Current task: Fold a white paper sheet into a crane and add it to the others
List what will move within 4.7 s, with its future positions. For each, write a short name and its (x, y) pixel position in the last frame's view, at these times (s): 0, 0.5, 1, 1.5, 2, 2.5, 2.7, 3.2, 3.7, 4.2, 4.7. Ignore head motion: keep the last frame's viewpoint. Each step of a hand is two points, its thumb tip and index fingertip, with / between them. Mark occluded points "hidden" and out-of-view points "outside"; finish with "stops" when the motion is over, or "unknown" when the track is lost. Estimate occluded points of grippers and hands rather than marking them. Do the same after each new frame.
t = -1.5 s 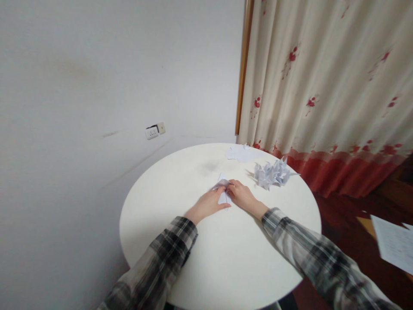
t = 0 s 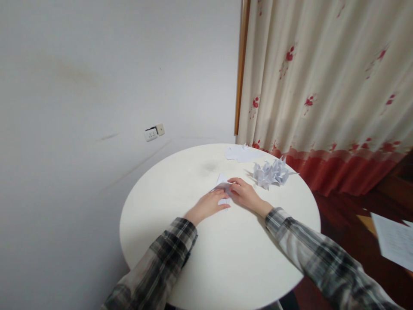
right hand: (234, 193)/(229, 192) (232, 193)/(236, 193) (232, 193)/(236, 192) (230, 198)/(235, 194) (229, 200)/(235, 196) (228, 203)/(234, 196) (228, 204)/(234, 196) (226, 207)/(233, 198) (226, 211)/(233, 198) (226, 208)/(233, 198) (233, 194)/(237, 189)

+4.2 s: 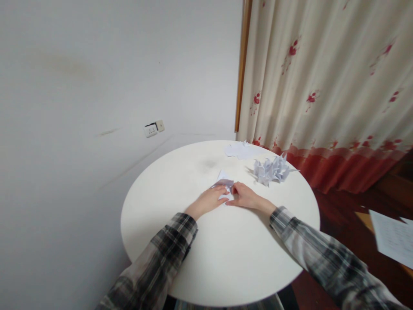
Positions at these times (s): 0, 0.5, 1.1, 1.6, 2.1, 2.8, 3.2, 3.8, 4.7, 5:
partly folded white origami paper: (225, 186) (225, 186) (227, 188) (226, 187) (226, 187) (226, 187) (227, 187) (226, 195) (224, 195) (219, 201)
left hand: (227, 199)/(230, 196) (228, 202)/(231, 198) (230, 205)/(233, 200) (230, 204)/(233, 200) (231, 204)/(233, 201) (230, 205)/(233, 200) (230, 205)/(232, 199) (228, 197)/(230, 196) (225, 188)/(222, 182) (226, 192)/(223, 190)
right hand: (226, 204)/(232, 195) (233, 190)/(237, 185) (234, 191)/(231, 183) (231, 189)/(231, 183) (231, 189)/(231, 183) (231, 189)/(232, 184) (230, 189)/(234, 188) (230, 193)/(238, 192) (229, 193)/(236, 195) (225, 195)/(229, 198)

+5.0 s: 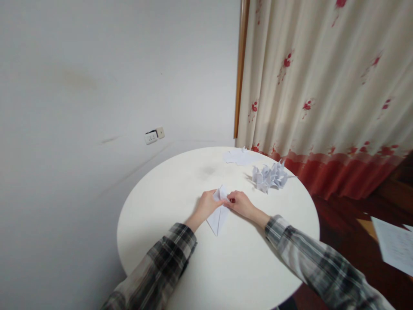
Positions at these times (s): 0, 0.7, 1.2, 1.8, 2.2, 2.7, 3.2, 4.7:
partly folded white origami paper: (218, 209) (218, 209) (218, 209) (220, 208) (220, 205) (222, 199) (222, 189) (224, 189)
left hand: (226, 200)/(223, 198) (222, 191)/(225, 191) (222, 190)/(225, 193) (222, 203)/(222, 198) (220, 201)/(220, 194) (221, 196)/(220, 180) (225, 205)/(229, 202) (226, 202)/(229, 201)
right hand: (224, 203)/(228, 206) (225, 205)/(228, 206) (225, 205)/(229, 207) (226, 203)/(228, 204) (227, 202)/(228, 202) (231, 197)/(230, 198) (232, 194)/(233, 196) (233, 194)/(234, 195)

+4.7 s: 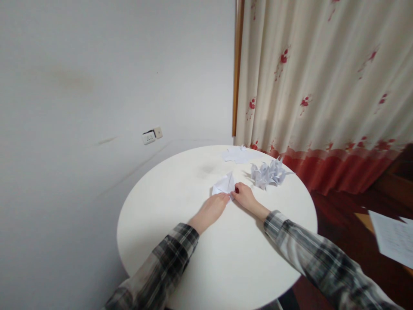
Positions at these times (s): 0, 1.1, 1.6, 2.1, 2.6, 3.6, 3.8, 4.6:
partly folded white origami paper: (224, 188) (224, 187) (223, 187) (223, 187) (223, 188) (222, 188) (223, 188) (224, 198)
left hand: (227, 201)/(229, 200) (227, 203)/(233, 199) (228, 202)/(232, 201) (227, 203)/(233, 200) (226, 204)/(231, 197) (225, 207)/(231, 198) (225, 207)/(232, 199) (218, 197)/(218, 188)

